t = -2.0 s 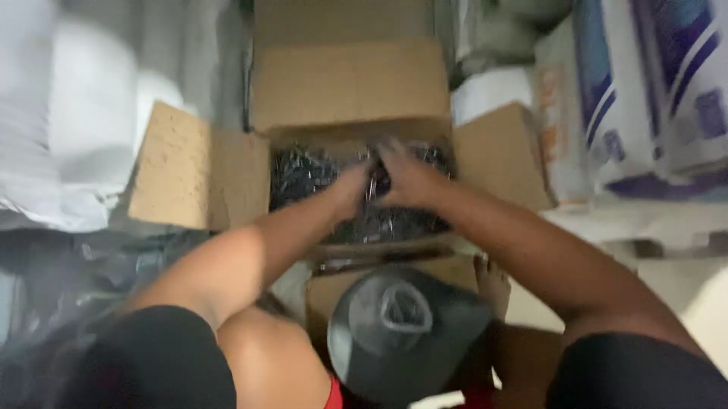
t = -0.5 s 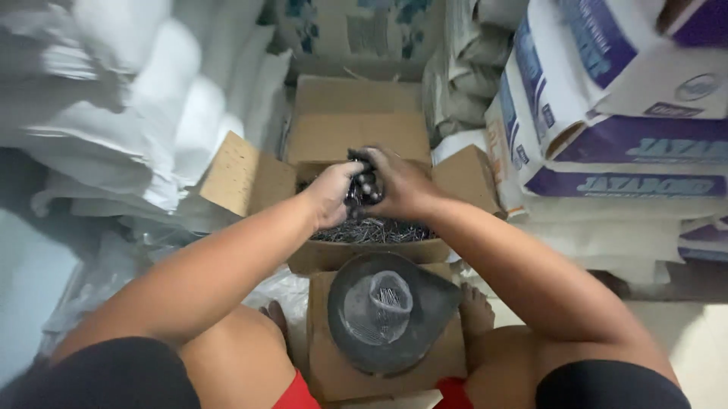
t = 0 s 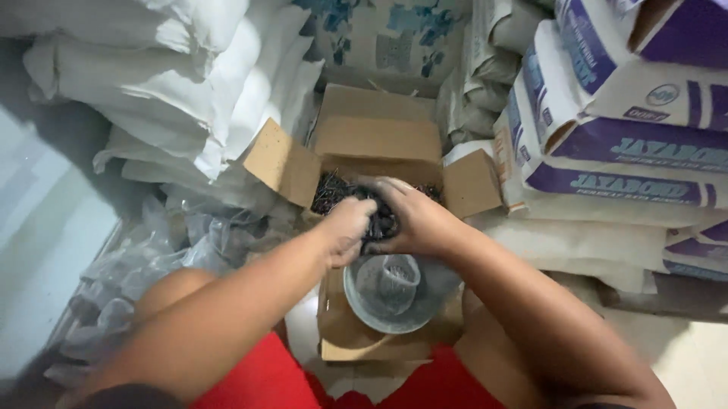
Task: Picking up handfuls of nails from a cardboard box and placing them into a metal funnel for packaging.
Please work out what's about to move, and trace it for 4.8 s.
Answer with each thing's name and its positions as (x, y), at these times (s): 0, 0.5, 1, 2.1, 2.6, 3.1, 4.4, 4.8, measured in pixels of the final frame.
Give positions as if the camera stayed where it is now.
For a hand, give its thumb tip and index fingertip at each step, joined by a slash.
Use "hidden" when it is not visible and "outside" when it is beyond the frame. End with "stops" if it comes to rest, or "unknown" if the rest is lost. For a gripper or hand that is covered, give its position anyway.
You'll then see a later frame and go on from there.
handful of steel nails: (374, 218) (349, 215) (368, 209) (392, 217) (364, 208) (379, 215) (390, 225) (391, 229)
left hand: (386, 208)/(389, 207) (352, 194)/(353, 196) (372, 215)/(366, 207) (391, 216)/(398, 214) (375, 197)/(368, 204) (400, 212)/(399, 208) (403, 234)/(402, 245) (412, 233)/(406, 251)
right hand: (365, 255)/(367, 188) (429, 201)/(436, 169) (422, 186)/(419, 174) (419, 190)/(415, 182) (421, 181)/(420, 173) (421, 183)/(416, 174) (417, 206)/(417, 195) (402, 217)/(411, 205)

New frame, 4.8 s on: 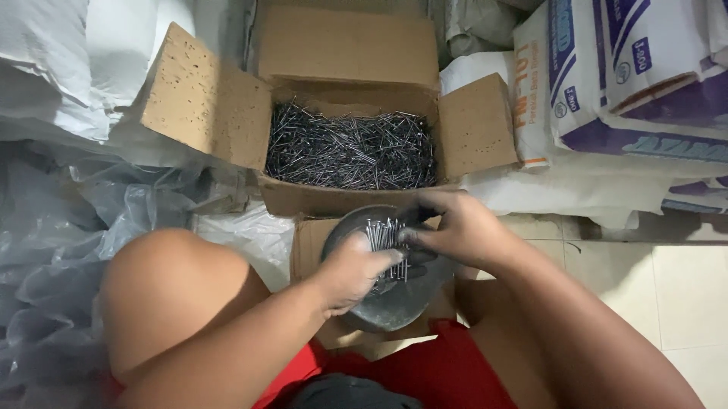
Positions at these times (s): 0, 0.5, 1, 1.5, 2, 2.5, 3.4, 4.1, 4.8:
handful of steel nails: (387, 248) (383, 254) (366, 232) (368, 230) (386, 260) (385, 261) (370, 229) stops
left hand: (409, 255)/(401, 274) (403, 261)/(414, 253) (348, 184)/(396, 203) (363, 187)/(404, 199) (372, 193)/(424, 228) (378, 201)/(416, 225) (341, 186)/(406, 207) (316, 184)/(409, 195) (324, 188)/(396, 207)
right hand: (399, 236)/(410, 223) (416, 224)/(422, 210) (426, 249)/(422, 248) (388, 266)/(384, 265) (400, 239)/(400, 229) (419, 232)/(411, 222) (374, 287)/(358, 270) (387, 256)/(382, 258) (376, 280)/(376, 280)

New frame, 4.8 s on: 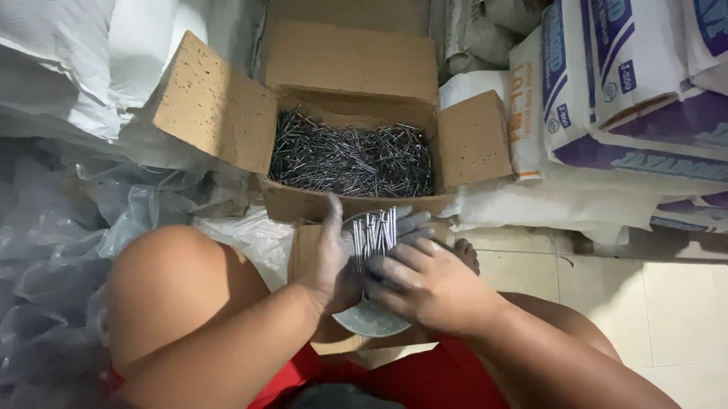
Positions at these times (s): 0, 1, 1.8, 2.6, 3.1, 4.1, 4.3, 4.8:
handful of steel nails: (374, 239) (380, 256) (393, 270) (393, 272) (374, 250) (358, 249) (347, 235) (322, 211)
left hand: (327, 197)/(396, 218) (344, 192)/(412, 219) (406, 295)/(398, 288) (407, 290)/(413, 282) (368, 213)/(402, 222) (334, 195)/(379, 210) (332, 191)/(356, 226) (311, 171)/(323, 216)
right hand: (374, 287)/(374, 287) (411, 228)/(408, 217) (411, 252)/(409, 242) (417, 241)/(413, 235) (413, 255)/(419, 259) (367, 281)/(356, 205) (361, 299)/(361, 194) (347, 265)/(355, 271)

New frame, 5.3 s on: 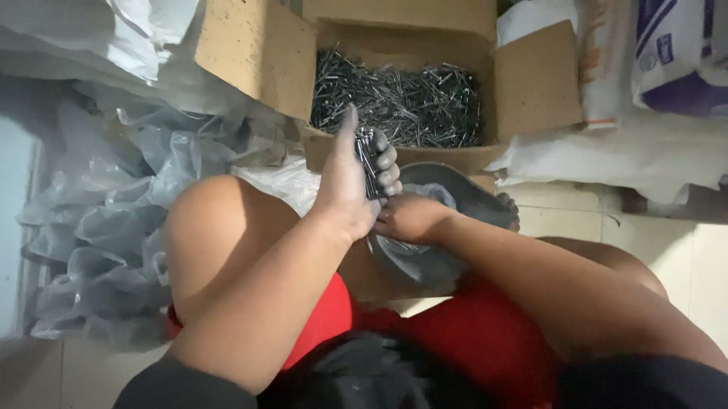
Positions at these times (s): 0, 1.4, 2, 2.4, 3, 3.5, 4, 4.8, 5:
handful of steel nails: (366, 161) (407, 184) (407, 188) (408, 187) (408, 176) (417, 171) (413, 168) (410, 198) (410, 193)
left hand: (343, 102)/(374, 146) (408, 129)/(401, 144) (388, 130)/(413, 163) (370, 116)/(403, 140) (420, 175)/(405, 175) (444, 174)/(420, 172) (442, 171)/(415, 171) (412, 202)/(398, 183) (407, 192)/(396, 184)
right hand: (386, 220)/(388, 222) (419, 237)/(417, 146) (409, 226)/(412, 146) (411, 222)/(404, 158) (457, 158)/(460, 147) (431, 164)/(434, 159) (438, 153)/(438, 155) (445, 190)/(441, 178) (433, 188)/(435, 177)

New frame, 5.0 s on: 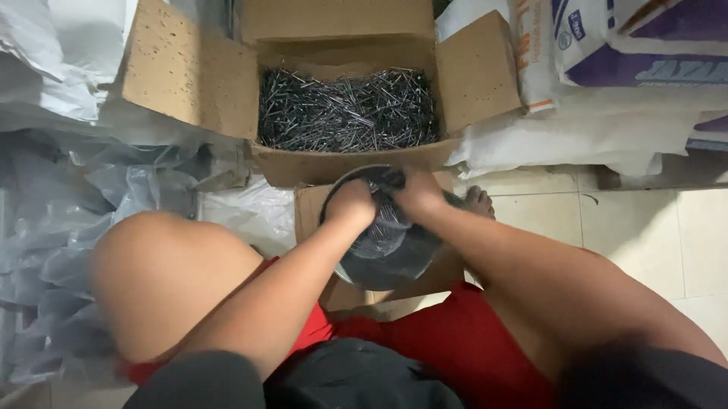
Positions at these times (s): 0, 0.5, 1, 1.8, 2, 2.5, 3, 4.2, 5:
handful of steel nails: (377, 199) (373, 196) (345, 174) (372, 180) (370, 177) (338, 162) (343, 166) (344, 160) (366, 182)
left hand: (372, 199)/(362, 191) (374, 201)/(364, 193) (359, 176)/(340, 181) (390, 195)/(380, 186) (388, 189)/(380, 181) (353, 157)/(340, 162) (358, 169)/(346, 174) (354, 169)/(345, 175) (366, 179)/(365, 193)
right hand: (398, 192)/(401, 180) (388, 216)/(394, 207) (397, 202)/(410, 182) (377, 179)/(392, 179) (377, 173)/(390, 176) (397, 154)/(409, 146) (407, 150)/(408, 145) (393, 214)/(400, 193) (415, 160)/(416, 148)

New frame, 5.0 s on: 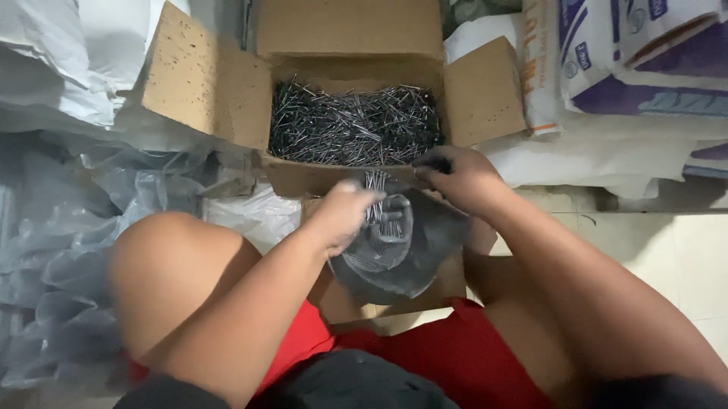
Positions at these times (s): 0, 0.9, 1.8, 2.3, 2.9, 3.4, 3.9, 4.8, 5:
handful of steel nails: (374, 195) (363, 179) (356, 176) (379, 193) (382, 189) (384, 193) (377, 194) (360, 179) (370, 189)
left hand: (375, 192)/(373, 207) (375, 186)/(366, 193) (360, 164)/(354, 173) (382, 193)/(378, 212) (384, 198)/(381, 163) (402, 203)/(382, 185) (387, 204)/(378, 201) (374, 188)/(368, 196) (375, 191)/(388, 184)
right hand: (423, 176)/(423, 164) (426, 146)/(428, 139) (395, 231)/(402, 218) (418, 167)/(418, 160) (404, 182)/(404, 174) (405, 183)/(406, 173) (428, 140)/(425, 127) (399, 216)/(406, 219) (413, 186)/(417, 177)

